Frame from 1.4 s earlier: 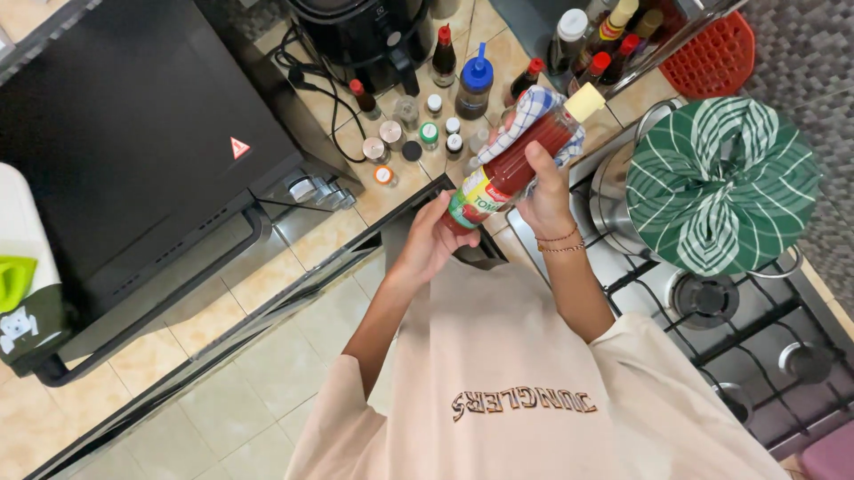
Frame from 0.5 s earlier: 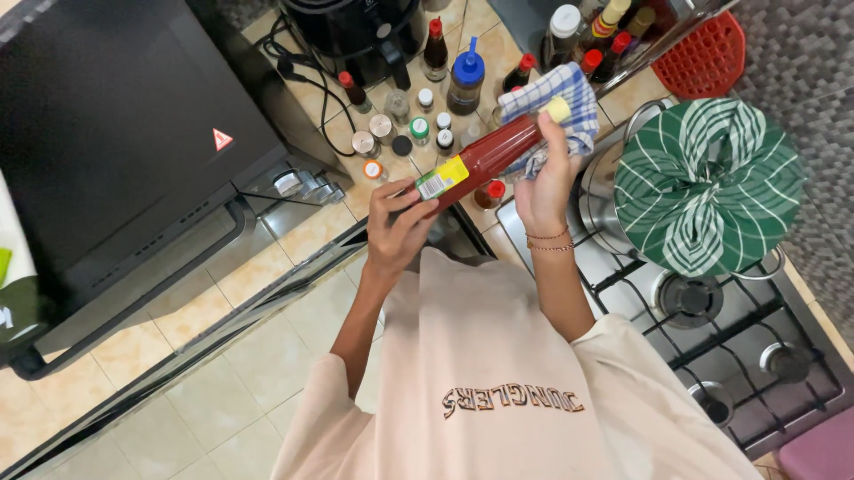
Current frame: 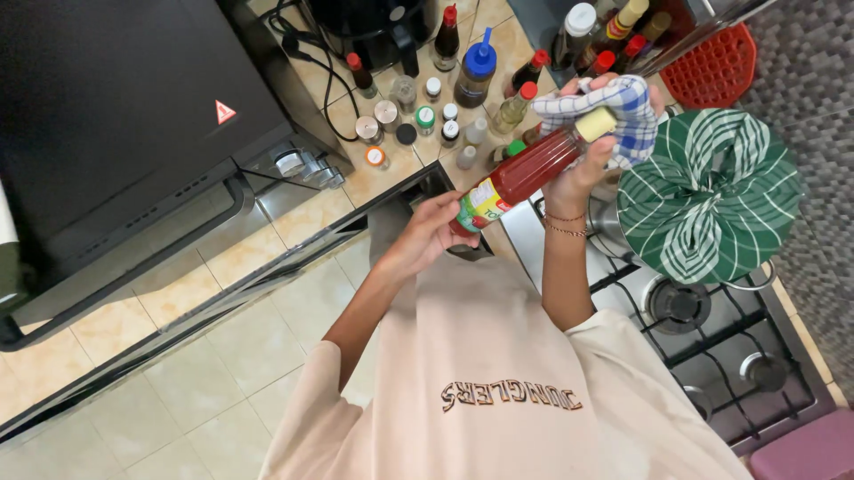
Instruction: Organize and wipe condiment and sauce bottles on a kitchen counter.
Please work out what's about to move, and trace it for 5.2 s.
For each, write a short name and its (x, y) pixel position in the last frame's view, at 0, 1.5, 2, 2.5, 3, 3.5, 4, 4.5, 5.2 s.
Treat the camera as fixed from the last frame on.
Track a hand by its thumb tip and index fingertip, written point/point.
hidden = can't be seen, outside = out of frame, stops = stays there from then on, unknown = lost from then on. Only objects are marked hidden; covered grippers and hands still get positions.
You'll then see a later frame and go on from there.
ketchup bottle with yellow cap: (527, 172) (480, 131) (472, 123) (466, 128) (460, 130) (460, 178) (375, 201) (342, 179) (351, 188)
blue and white checked cloth: (614, 117) (509, 154) (505, 146) (502, 140) (497, 142) (497, 142) (459, 170) (474, 171) (503, 164)
left hand: (452, 203)/(473, 203) (482, 188)/(452, 134) (463, 171)/(448, 131) (452, 171)/(451, 137) (457, 177)/(446, 137) (474, 212)/(454, 168) (400, 215)/(373, 191) (362, 183)/(333, 170) (371, 194)/(346, 183)
right hand: (615, 138)/(609, 81) (513, 137)/(512, 105) (503, 133)/(506, 96) (489, 130)/(496, 92) (485, 131)/(491, 93) (491, 148)/(505, 114) (460, 175)/(469, 139) (477, 173)/(486, 138) (502, 164)/(511, 140)

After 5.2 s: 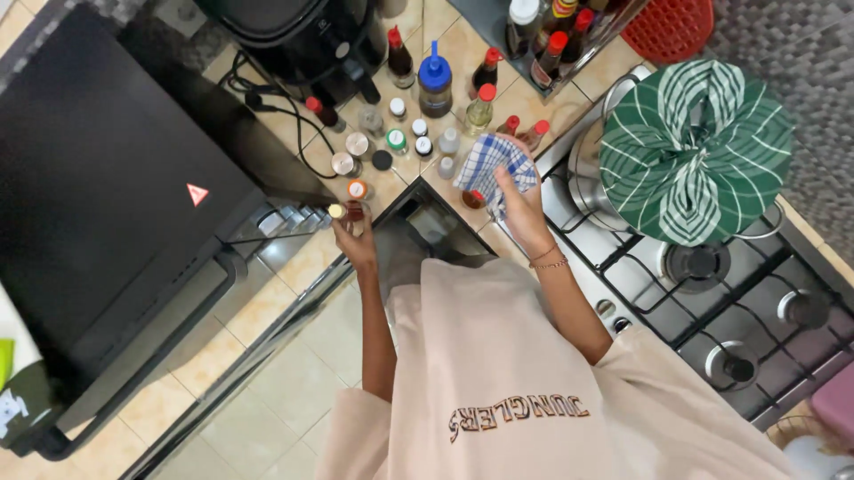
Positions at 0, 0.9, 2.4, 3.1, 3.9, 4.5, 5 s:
ketchup bottle with yellow cap: (348, 212) (318, 204) stops
blue and white checked cloth: (495, 167) (552, 151) (613, 134) (484, 184) (444, 192) (438, 180) (448, 143)
flat dark sauce bottle with red cap and white label: (547, 61) (547, 61) (542, 69) (507, 165) (413, 164) (400, 151) (409, 120)
left hand: (369, 212)/(342, 207) (531, 86)/(528, 72) (531, 82)/(558, 35) (506, 161)/(525, 118) (436, 151)/(397, 148) (423, 135)/(382, 144) (408, 155)/(387, 105)
right hand: (494, 168)/(497, 141) (588, 132)/(552, 119) (688, 144)/(624, 101) (540, 132)/(504, 122) (483, 180)/(448, 138) (419, 196)/(436, 137) (438, 137)/(440, 107)

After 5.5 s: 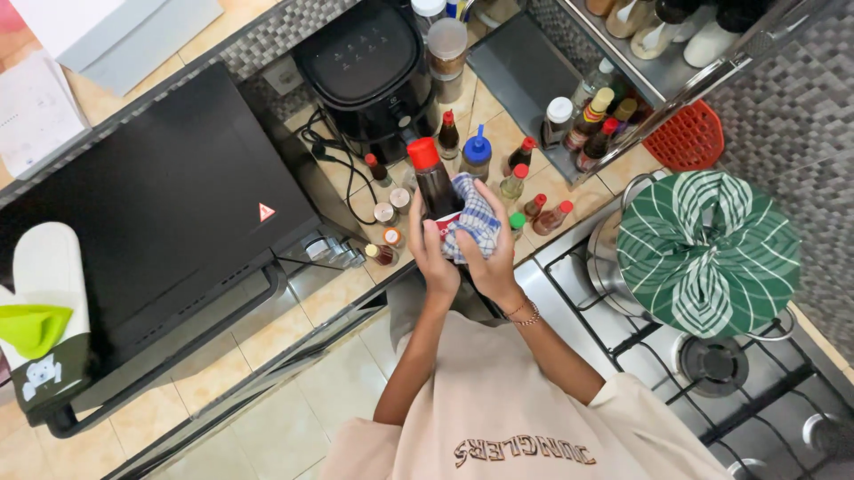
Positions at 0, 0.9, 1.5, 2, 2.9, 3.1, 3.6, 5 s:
blue and white checked cloth: (472, 224) (470, 251) (452, 253) (452, 244) (453, 258) (454, 258) (460, 259) (472, 243)
flat dark sauce bottle with red cap and white label: (438, 193) (448, 253) (413, 232) (407, 239) (421, 256) (412, 246) (422, 247) (448, 227)
left hand: (430, 220)/(425, 187) (446, 268)/(460, 219) (442, 237)/(406, 224) (435, 236)/(400, 241) (443, 238)/(395, 250) (440, 233)/(390, 240) (447, 242)/(397, 244) (462, 263)/(428, 193)
right hand: (460, 232)/(481, 187) (472, 228)/(446, 226) (479, 248)/(445, 206) (454, 251)/(450, 209) (463, 238)/(438, 228) (467, 240)/(445, 232) (470, 240)/(446, 235) (449, 244)/(456, 209)

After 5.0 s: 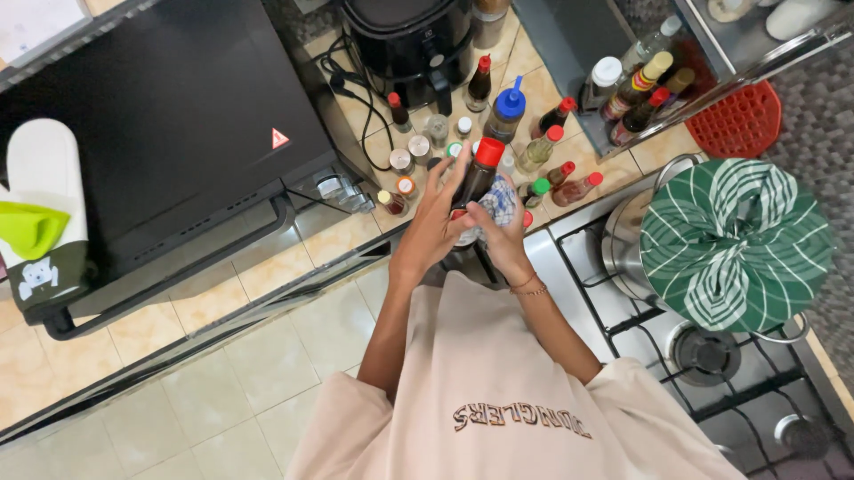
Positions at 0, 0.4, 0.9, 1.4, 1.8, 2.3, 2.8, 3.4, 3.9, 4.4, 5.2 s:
blue and white checked cloth: (495, 205) (511, 190) (512, 168) (544, 159) (568, 148) (635, 143) (640, 151) (640, 210) (567, 211) (549, 208) (594, 188)
flat dark sauce bottle with red cap and white label: (475, 184) (495, 181) (511, 193) (518, 189) (532, 163) (558, 177) (571, 182) (579, 214) (539, 215) (528, 221) (548, 218)
short red sauce jar with red cap: (526, 220) (526, 220) (526, 220) (526, 220) (526, 220) (526, 220) (526, 220) (526, 220) (503, 220) stops
left hand: (486, 222)/(460, 144) (469, 216)/(459, 194) (466, 216)/(488, 227) (484, 222)/(484, 214) (489, 204)/(476, 185) (509, 196)/(508, 196) (529, 198)/(515, 177) (532, 224)/(529, 195) (499, 252)/(483, 215) (506, 237)/(496, 207) (502, 243)/(484, 201)
right hand: (472, 203)/(484, 168) (499, 181)/(508, 162) (521, 190)/(488, 168) (533, 173)/(534, 152) (560, 143)/(568, 124) (597, 148)/(661, 107) (615, 146)/(645, 130) (604, 205)/(643, 185) (551, 212)/(570, 191) (536, 216)/(550, 188) (570, 184)/(601, 167)

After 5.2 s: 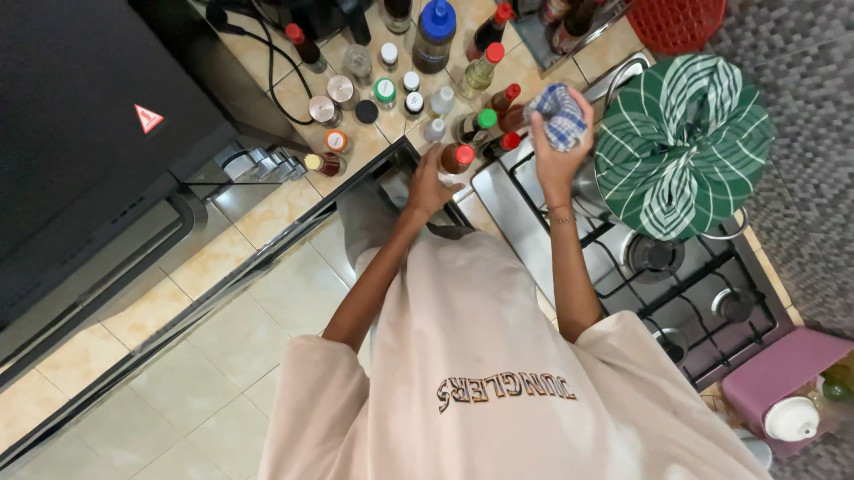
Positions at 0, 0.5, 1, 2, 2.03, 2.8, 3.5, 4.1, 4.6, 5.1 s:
blue and white checked cloth: (558, 116) (581, 140) (569, 165) (594, 165) (596, 164) (545, 115) (589, 100) (515, 106) (509, 100) (531, 86)
round dark sauce bottle with red cap and pink label: (574, 27) (574, 27) outside (603, 13) (601, 13) (758, 75) (730, 4) (504, 117) (502, 151) (508, 129)
short red sauce jar with red cap: (456, 159) (476, 150) stops
left hand: (463, 184)/(437, 140) (516, 113)/(512, 89) (597, 10)/outside (567, 43)/(581, 15) (567, 43)/(581, 14) (616, 67)/(645, 16) (514, 108)/(524, 49) (423, 90)/(455, 70) (423, 107)/(475, 125) (485, 154)/(449, 122)
right hand: (531, 113)/(564, 89) (586, 132)/(575, 125) (572, 163)/(576, 144) (595, 162)/(605, 140) (601, 159)/(610, 140) (619, 143)/(532, 87) (527, 107)/(576, 45) (451, 141)/(497, 63) (494, 145)/(507, 73) (515, 94)/(531, 53)

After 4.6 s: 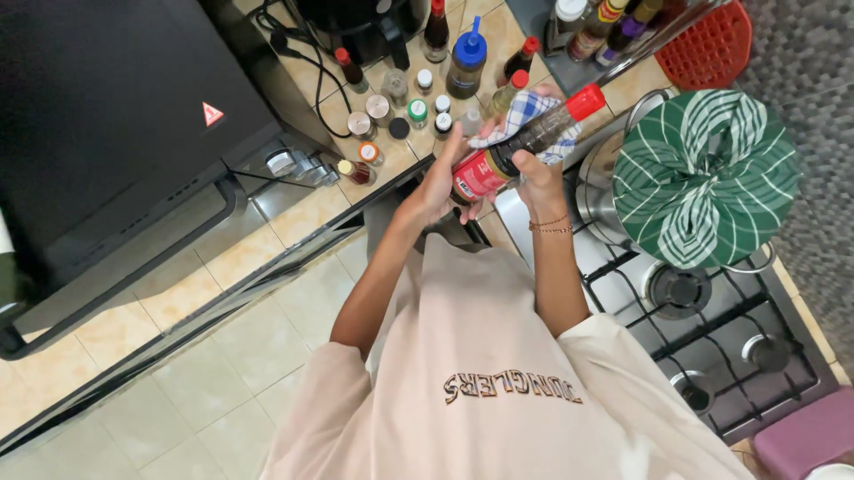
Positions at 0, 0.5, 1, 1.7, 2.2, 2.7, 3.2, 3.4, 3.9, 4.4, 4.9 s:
blue and white checked cloth: (530, 123) (552, 112) (553, 113) (522, 121) (525, 108) (492, 118) (503, 111) (496, 116) (522, 81) (515, 133) (487, 138)
round dark sauce bottle with red cap and pink label: (518, 149) (518, 137) (529, 137) (503, 144) (497, 125) (488, 158) (488, 140) (492, 169) (476, 130) (465, 193) (460, 170)
left hand: (449, 127)/(498, 147) (505, 173)/(473, 142) (477, 158)/(495, 164) (499, 196)/(495, 169) (493, 164)/(471, 113) (469, 221)/(500, 211) (503, 187)/(495, 153) (487, 225)/(511, 207) (491, 176)/(480, 142) (471, 220)/(484, 207) (480, 213)/(463, 179)
right hand: (514, 163)/(528, 99) (536, 118)/(553, 83) (532, 122)/(556, 78) (492, 138)/(504, 85) (484, 104)/(518, 64) (490, 145)/(466, 103) (466, 131)/(472, 86) (488, 152)/(463, 117) (472, 98)/(487, 58) (462, 145)/(497, 100) (471, 147)/(472, 121)

